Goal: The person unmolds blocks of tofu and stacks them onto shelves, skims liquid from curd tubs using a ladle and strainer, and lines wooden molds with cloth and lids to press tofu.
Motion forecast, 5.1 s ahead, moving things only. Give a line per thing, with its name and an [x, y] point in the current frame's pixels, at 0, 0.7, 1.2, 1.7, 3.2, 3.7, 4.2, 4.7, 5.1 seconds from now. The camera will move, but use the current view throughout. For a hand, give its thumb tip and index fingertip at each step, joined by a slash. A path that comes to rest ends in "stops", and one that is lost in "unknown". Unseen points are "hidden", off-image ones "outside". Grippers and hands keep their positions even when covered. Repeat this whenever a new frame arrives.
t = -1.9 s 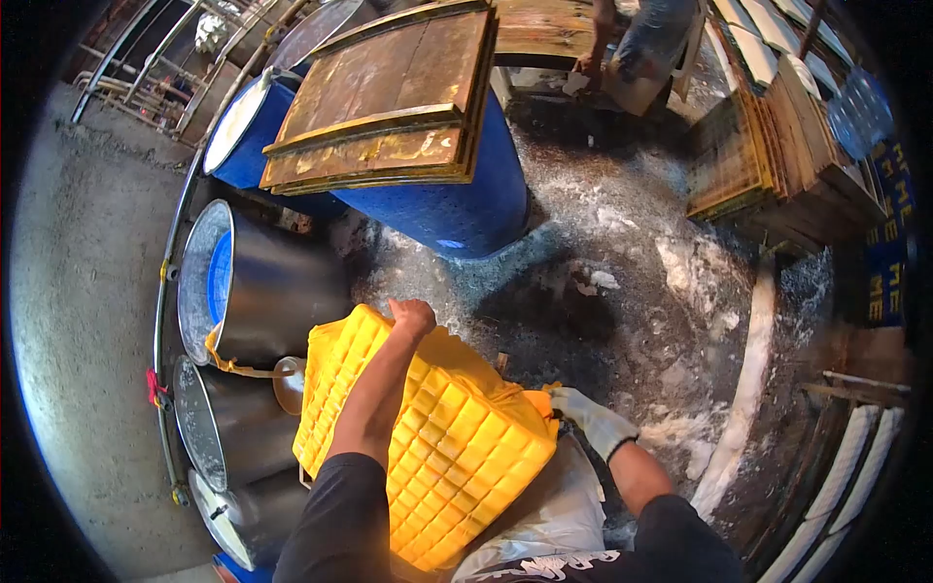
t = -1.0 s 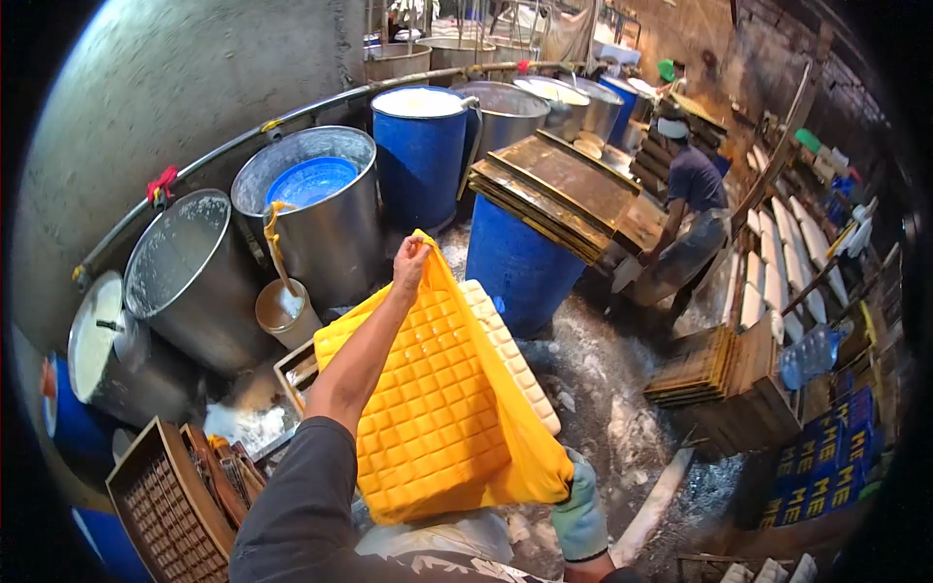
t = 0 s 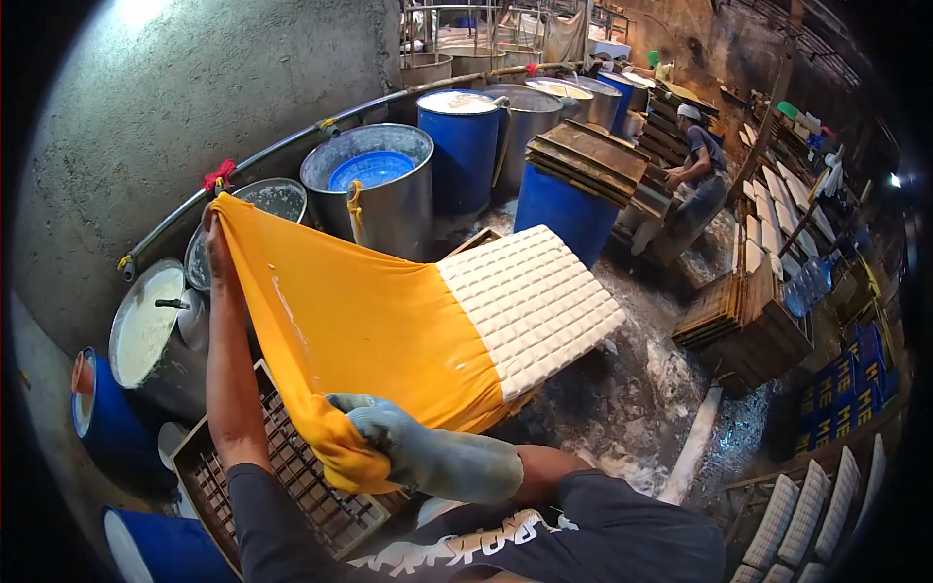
yellow cloth: [364, 338] [389, 367] [413, 320] stops
white gridded tofu slab on a tray: [525, 309] [525, 309] [525, 309] [504, 343] [568, 413] [623, 389] [777, 327] [844, 294] [867, 307]
left hand: [218, 211]/[224, 198] [287, 300]/[286, 289] [425, 338]/[427, 342] [451, 318]/[468, 327] [507, 309]/[523, 342] [570, 240]/[582, 281] [728, 164]/[737, 206] [818, 176]/[821, 211] [856, 213]/[857, 242]
right hand: [342, 432]/[311, 415] [362, 418]/[358, 413] [567, 297]/[569, 295] [580, 232]/[575, 242] [676, 412]/[678, 404] [704, 448]/[719, 439] [845, 407]/[862, 400] [887, 362]/[901, 359] unknown

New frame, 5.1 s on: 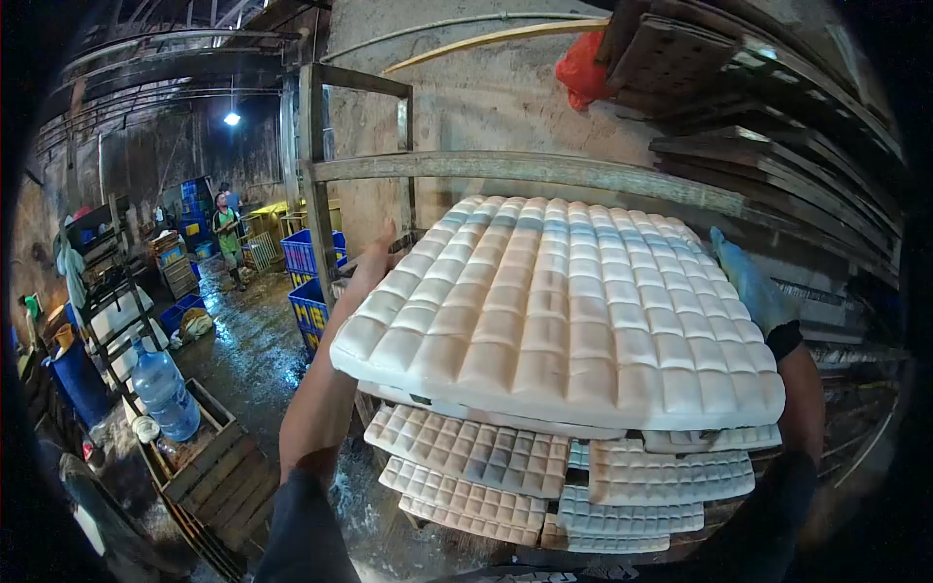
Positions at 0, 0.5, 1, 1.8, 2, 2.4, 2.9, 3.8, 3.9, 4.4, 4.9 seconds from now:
white gridded tofu slab on a tray: [561, 299] [531, 280] [526, 284] [449, 271] [462, 274] [462, 274] [462, 274] hidden hidden hidden hidden
right hand: [714, 273]/[717, 235] [667, 262]/[675, 247] [651, 252]/[657, 248] [642, 253]/[646, 255] [645, 252]/[646, 255] [710, 303]/[715, 275] outside unknown

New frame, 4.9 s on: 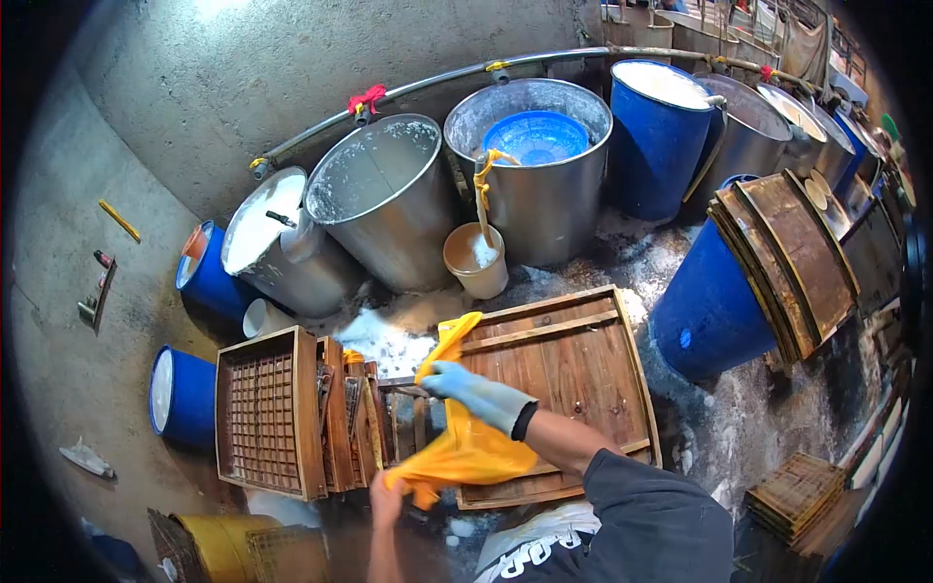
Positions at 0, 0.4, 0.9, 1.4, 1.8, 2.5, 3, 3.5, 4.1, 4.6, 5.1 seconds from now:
yellow cloth: [459, 434] [393, 369] [245, 352] [257, 413] stops
square wooden board with battens: [547, 394] [547, 394] [547, 396] [519, 400] [519, 400] [519, 400] [519, 400] [519, 400] [519, 400] hidden hidden
siphon pipe with yellow wrapping: [481, 182] [481, 182] [481, 182] [481, 182] [481, 182] [481, 182] [481, 182] [476, 171] [457, 146] [372, 96] [424, 145]
left hand: [402, 480]/[397, 476] [334, 384]/[338, 371] [167, 364]/[162, 359] [459, 442]/[441, 426] [627, 420]/[605, 414] [626, 425]/[600, 440] [565, 365]/[565, 371] [497, 138]/[482, 136] [467, 115]/[455, 111] [382, 70]/[371, 73] [428, 131]/[416, 135]
right hand: [419, 382]/[423, 382] [377, 415]/[377, 399] [660, 475]/[662, 473] [743, 425]/[742, 414] [846, 373]/[842, 360] [836, 204]/[831, 194] [679, 101]/[674, 100] [593, 133]/[595, 138] [594, 135]/[597, 139] [590, 132]/[592, 137] [567, 143]/[568, 147]

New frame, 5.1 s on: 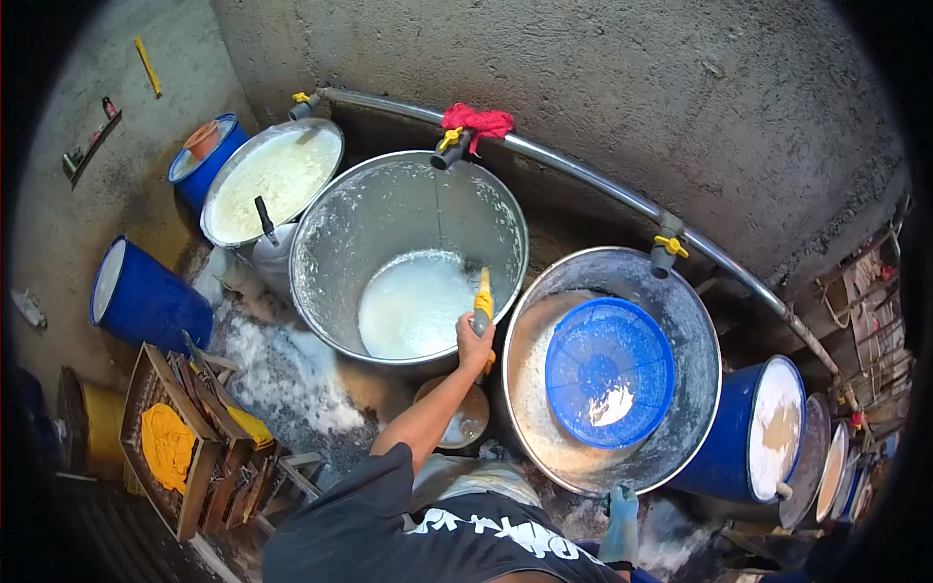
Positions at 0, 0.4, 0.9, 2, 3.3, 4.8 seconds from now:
wide metal ladle with black handle: [276, 251] [276, 251] [281, 249] [403, 203] [695, 401] [823, 430]
blue plastic strainer basket: [609, 372] [609, 372] [609, 372] [609, 372] [611, 368] [628, 351]
left hand: [493, 325]/[474, 314] [394, 313]/[387, 300] [266, 211]/[254, 213] [411, 285]/[420, 261] [548, 379]/[547, 375] [558, 369]/[556, 364]
right hand: [617, 486]/[614, 487] [580, 450]/[578, 451] [475, 395]/[482, 396] [432, 280]/[403, 298] [676, 408]/[674, 412] [791, 461]/[798, 470]

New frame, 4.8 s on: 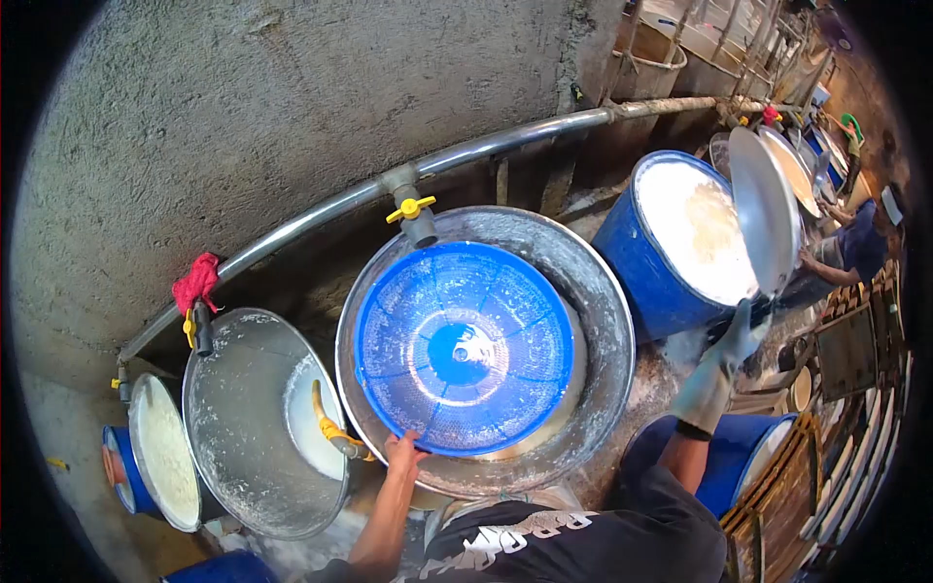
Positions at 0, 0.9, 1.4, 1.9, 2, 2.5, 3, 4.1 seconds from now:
wide metal ladle with black handle: [764, 211] [511, 277] [443, 326] [455, 403] [463, 416] [465, 368] [528, 373] [500, 326]
blue plastic strainer basket: [464, 348] [275, 415] [292, 395] [291, 409] stops
left hand: [415, 434]/[413, 425] [304, 553]/[301, 549] [321, 539]/[322, 535] [326, 544]/[319, 537] [328, 546]/[317, 535] [324, 541]/[317, 532] [318, 539]/[317, 534] [321, 534]/[311, 527]
right hand: [751, 300]/[769, 295] [498, 330]/[499, 336] [448, 377]/[447, 384] [490, 424]/[492, 432] [503, 425]/[509, 432] [519, 369]/[529, 359] [567, 361]/[574, 350] [513, 335]/[519, 333]

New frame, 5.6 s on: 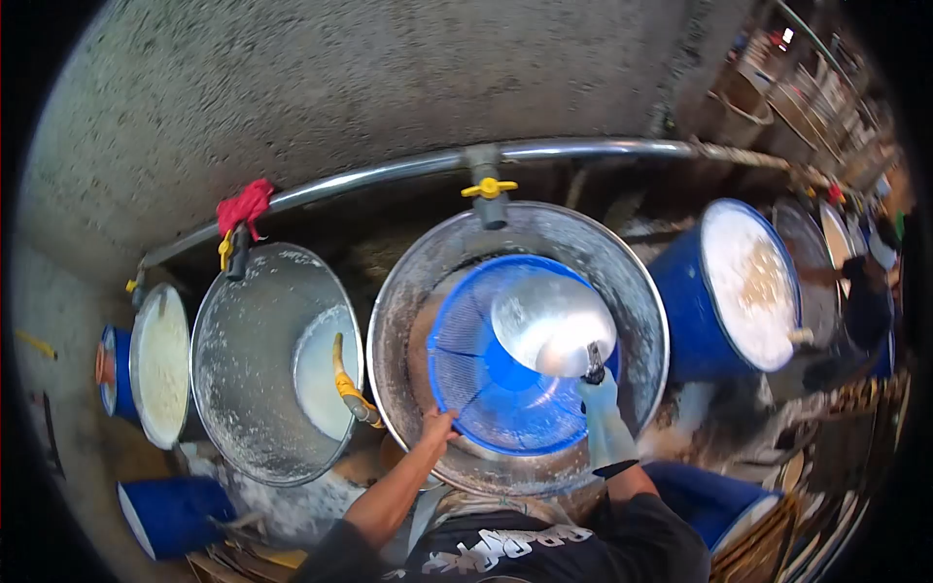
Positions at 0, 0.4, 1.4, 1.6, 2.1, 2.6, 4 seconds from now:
wide metal ladle with black handle: [553, 326] [547, 322] [518, 339] [509, 352] [491, 386] [491, 386] hidden
blue plastic strainer basket: [513, 356] [532, 344] [528, 343] [528, 343] [528, 343] [528, 343] hidden
left hand: [456, 414]/[453, 402] [479, 389]/[476, 380] [410, 456]/[410, 446] [383, 502]/[382, 493] outside/[373, 581] outside [130, 500]/[132, 497]
right hand: [581, 383]/[587, 375] [569, 361]/[574, 361] [549, 397]/[559, 384] [517, 413]/[521, 404] [397, 526]/[395, 514] [341, 514]/[337, 503] [138, 445]/[139, 441]

